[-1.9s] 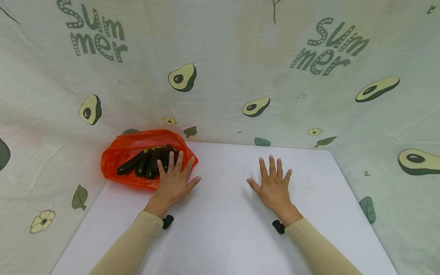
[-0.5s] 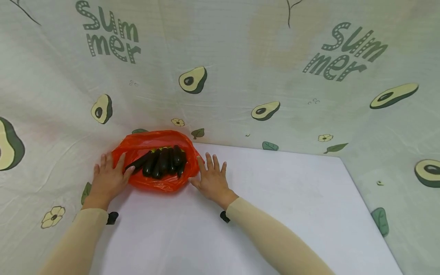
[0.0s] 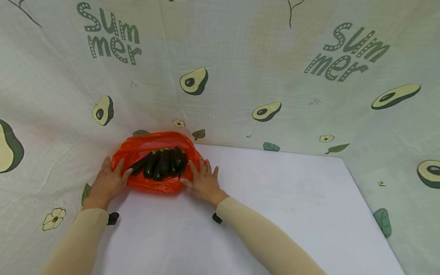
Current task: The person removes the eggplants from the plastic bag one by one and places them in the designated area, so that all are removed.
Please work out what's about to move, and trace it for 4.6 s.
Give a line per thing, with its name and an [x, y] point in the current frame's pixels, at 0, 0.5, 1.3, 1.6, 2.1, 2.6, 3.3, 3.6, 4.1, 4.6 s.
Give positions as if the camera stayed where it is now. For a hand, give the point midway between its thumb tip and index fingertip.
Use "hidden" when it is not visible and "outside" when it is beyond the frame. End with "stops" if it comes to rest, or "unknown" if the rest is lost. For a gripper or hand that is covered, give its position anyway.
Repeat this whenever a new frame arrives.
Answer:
red plastic bag: [159, 162] [163, 163] [198, 165] [218, 166] [232, 172] [231, 175] [233, 179] stops
dark purple eggplant: [177, 157] [179, 157] [211, 160] [228, 164] [240, 168] [243, 170] [245, 172] stops
dark purple eggplant: [183, 162] [185, 166] [217, 171] [234, 170] [248, 176] [251, 182] [254, 185] stops
dark purple eggplant: hidden [167, 161] [199, 163] [218, 167] [231, 172] [232, 173] [235, 176] stops
left hand: [124, 166] [126, 169] [162, 174] [181, 177] [197, 186] [199, 182] [198, 182] [203, 176] [200, 177] [200, 179]
right hand: [184, 171] [196, 171] [232, 176] [253, 173] [267, 178] [266, 189] [268, 196] stops

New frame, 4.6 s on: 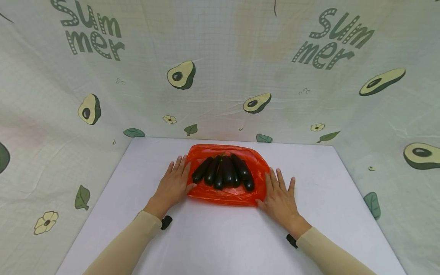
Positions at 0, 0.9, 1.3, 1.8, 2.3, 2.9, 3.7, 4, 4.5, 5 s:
dark purple eggplant: [239, 167] [239, 167] [239, 167] [239, 167] [239, 167] [234, 164] [237, 162] [238, 162] [245, 163] [257, 160]
right hand: [264, 189] [267, 180] [257, 163] [240, 158] [239, 159] [236, 162] [239, 162] [242, 158] [249, 159] [262, 154]

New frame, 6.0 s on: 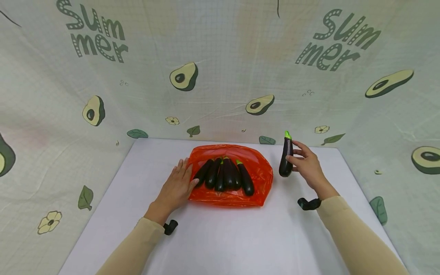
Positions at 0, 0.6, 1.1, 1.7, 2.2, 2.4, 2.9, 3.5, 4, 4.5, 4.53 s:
dark purple eggplant: [287, 156] [282, 166] [280, 173] [283, 173] [279, 174] stops
right hand: [293, 148] [286, 160] [283, 168] [284, 169] [283, 168] [283, 166] [283, 162] [274, 153] [252, 163] [248, 169] [248, 169]

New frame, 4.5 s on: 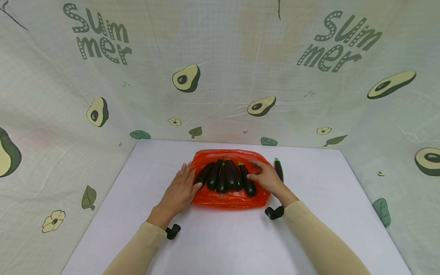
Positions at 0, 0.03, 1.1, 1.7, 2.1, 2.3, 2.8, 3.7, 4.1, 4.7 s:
dark purple eggplant: [247, 180] [247, 180] [247, 180] [245, 177] [246, 175] [247, 174] [254, 170] [272, 163] [286, 160] [292, 165]
right hand: [250, 170] [250, 170] [246, 174] [246, 170] [248, 168] [249, 168] [258, 164] [278, 154] [291, 151] [297, 155]

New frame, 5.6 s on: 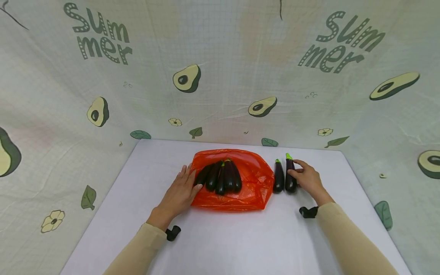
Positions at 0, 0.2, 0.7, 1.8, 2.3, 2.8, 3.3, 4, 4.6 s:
right hand: [295, 167] [293, 167] [292, 169] [295, 164] [288, 159] [269, 159] [240, 163] [226, 163] [227, 166]

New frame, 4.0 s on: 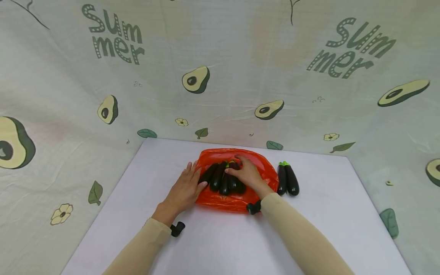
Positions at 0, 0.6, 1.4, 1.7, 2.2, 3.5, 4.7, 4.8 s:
dark purple eggplant: [233, 176] [233, 177] [241, 175] [246, 175] [252, 172] [258, 173] [268, 170] [270, 170]
right hand: [231, 164] [232, 167] [243, 169] [247, 169] [256, 164] [262, 166] [274, 161] [276, 161]

